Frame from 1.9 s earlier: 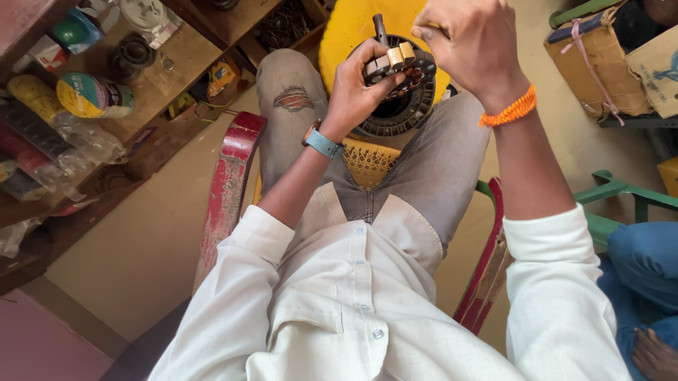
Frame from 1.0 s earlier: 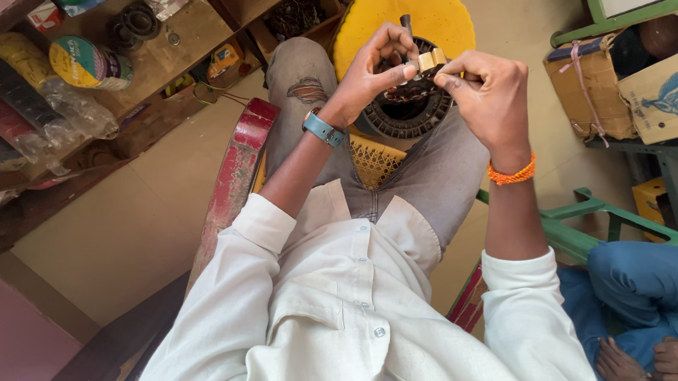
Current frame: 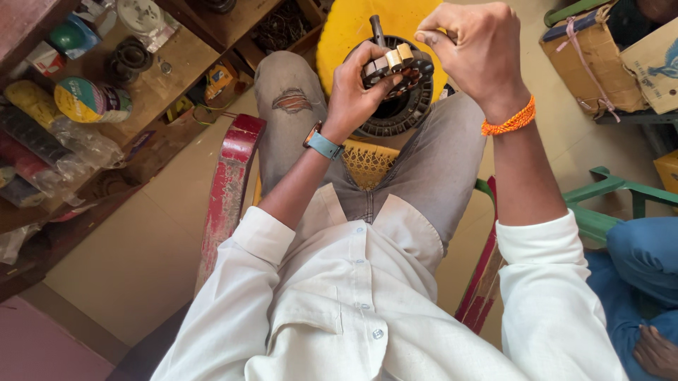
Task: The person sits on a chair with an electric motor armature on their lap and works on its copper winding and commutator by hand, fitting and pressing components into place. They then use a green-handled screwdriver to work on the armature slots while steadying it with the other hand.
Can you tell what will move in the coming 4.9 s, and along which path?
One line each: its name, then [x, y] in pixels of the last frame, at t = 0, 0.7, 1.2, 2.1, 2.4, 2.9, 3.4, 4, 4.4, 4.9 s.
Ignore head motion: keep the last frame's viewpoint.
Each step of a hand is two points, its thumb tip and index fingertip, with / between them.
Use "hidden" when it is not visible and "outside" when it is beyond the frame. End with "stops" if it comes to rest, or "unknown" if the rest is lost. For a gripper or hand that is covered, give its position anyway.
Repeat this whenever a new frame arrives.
left hand: [399, 78]/[388, 60] [391, 74]/[384, 49] [393, 79]/[384, 54] [403, 81]/[390, 62] [378, 60]/[372, 30] [387, 70]/[385, 53] [401, 78]/[393, 58] [402, 80]/[393, 58] [383, 58]/[376, 25] [392, 72]/[386, 55]
right hand: [426, 34]/[429, 34] [406, 62]/[405, 55] [397, 89]/[403, 90] [418, 43]/[421, 38] [393, 47]/[395, 38] [416, 73]/[423, 71] [446, 84]/[442, 85] [414, 29]/[418, 22] [393, 33]/[395, 25] [415, 66]/[418, 63]

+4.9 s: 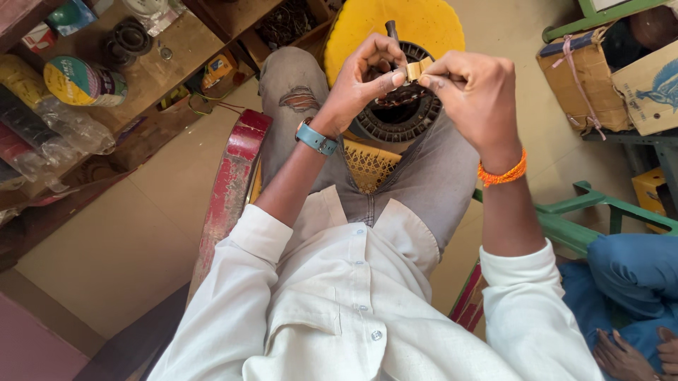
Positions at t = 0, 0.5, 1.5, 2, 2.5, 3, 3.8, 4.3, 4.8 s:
left hand: [404, 78]/[397, 61] [410, 86]/[404, 63] [385, 53]/[381, 43] [394, 68]/[394, 58] [409, 88]/[405, 67] [407, 89]/[403, 68] [395, 75]/[394, 61] [408, 85]/[403, 54] [411, 78]/[401, 54]
right hand: [427, 75]/[431, 73] [429, 122]/[427, 122] [403, 36]/[407, 30] [429, 81]/[435, 83] [446, 99]/[446, 102] [430, 47]/[434, 44] [425, 78]/[431, 78] [415, 118]/[419, 114] [454, 50]/[462, 54]

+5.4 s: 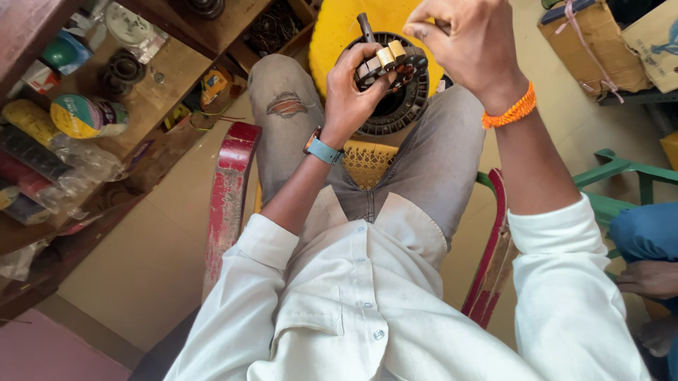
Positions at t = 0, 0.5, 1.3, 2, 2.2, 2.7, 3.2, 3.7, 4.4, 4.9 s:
left hand: [390, 74]/[378, 53] [363, 57]/[355, 39] [388, 68]/[376, 55] [389, 67]/[379, 58] [391, 72]/[380, 58] [388, 73]/[379, 53] [391, 74]/[379, 53] [390, 76]/[384, 61] [390, 77]/[358, 32] [389, 77]/[369, 24]
right hand: [416, 30]/[418, 28] [363, 29]/[363, 18] [398, 42]/[405, 43] [399, 46]/[407, 46] [408, 64]/[415, 67] [442, 68]/[447, 72] [409, 28]/[419, 28] [408, 22]/[417, 18] [367, 28]/[374, 18] [400, 62]/[413, 58]

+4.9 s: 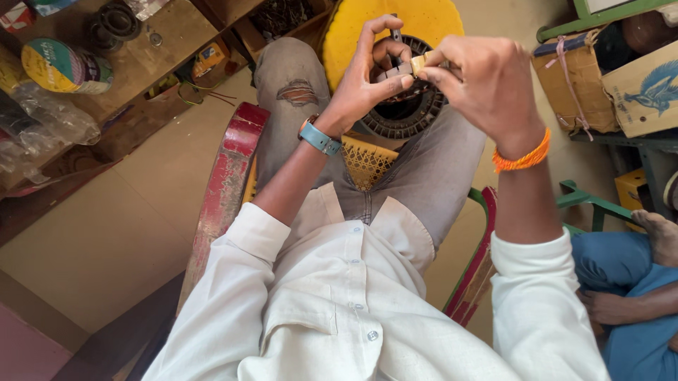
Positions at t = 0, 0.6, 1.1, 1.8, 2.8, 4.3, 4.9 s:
left hand: [409, 84]/[397, 27] [413, 87]/[406, 59] [409, 83]/[399, 63] [402, 82]/[398, 46] [405, 83]/[393, 65] [412, 92]/[407, 59] [406, 85]/[402, 61]
right hand: [426, 71]/[439, 70] [444, 113]/[450, 113] [445, 40]/[451, 37] [418, 61]/[432, 54] [450, 52]/[455, 54] [416, 104]/[422, 106] [427, 100]/[427, 99]

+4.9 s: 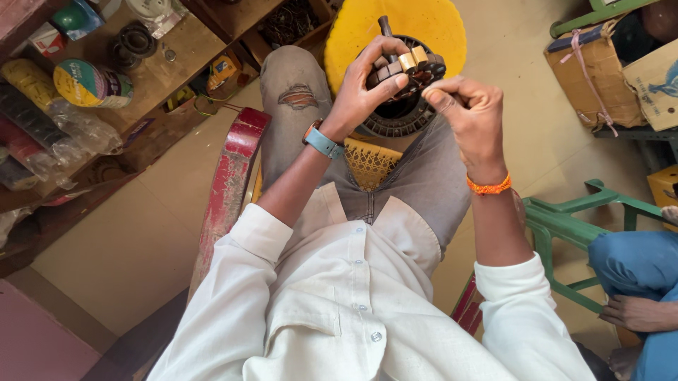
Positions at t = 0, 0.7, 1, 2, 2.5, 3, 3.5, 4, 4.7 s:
left hand: [405, 80]/[402, 57] [409, 78]/[403, 58] [409, 79]/[404, 53] [414, 84]/[407, 49] [409, 86]/[404, 64] [412, 78]/[405, 55] [414, 78]/[404, 60] [388, 54]/[381, 41] [409, 85]/[393, 34]
right hand: [428, 94]/[429, 93] [461, 99]/[458, 99] [462, 39]/[462, 40] [381, 43]/[394, 37] [415, 89]/[420, 85] [442, 83]/[442, 80] [440, 47]/[444, 45] [399, 33]/[408, 29] [416, 70]/[422, 68]

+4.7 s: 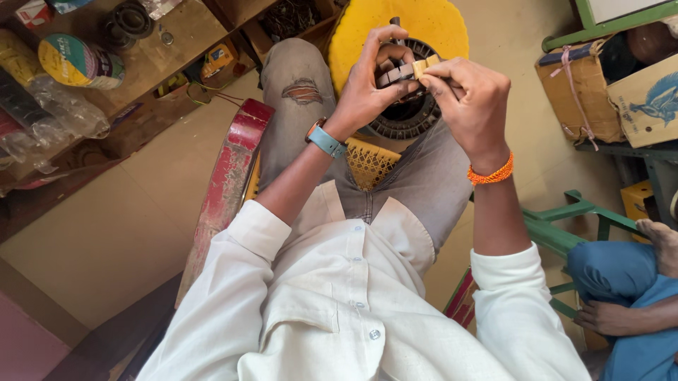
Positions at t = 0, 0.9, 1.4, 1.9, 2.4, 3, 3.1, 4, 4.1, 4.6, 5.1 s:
left hand: [414, 87]/[404, 35] [414, 82]/[395, 35] [419, 88]/[402, 37] [417, 79]/[414, 58] [417, 82]/[403, 50] [416, 81]/[393, 14] [416, 83]/[395, 15] [414, 81]/[405, 64] [414, 81]/[405, 63] [415, 85]/[402, 65] [417, 84]/[398, 34]
right hand: [425, 73]/[431, 71] [431, 65]/[436, 71] [429, 115]/[433, 120] [469, 54]/[473, 59] [416, 35]/[423, 32] [419, 67]/[428, 64] [424, 78]/[434, 75] [454, 62]/[456, 64] [446, 57]/[450, 61] [420, 35]/[423, 33] [418, 44]/[422, 42]

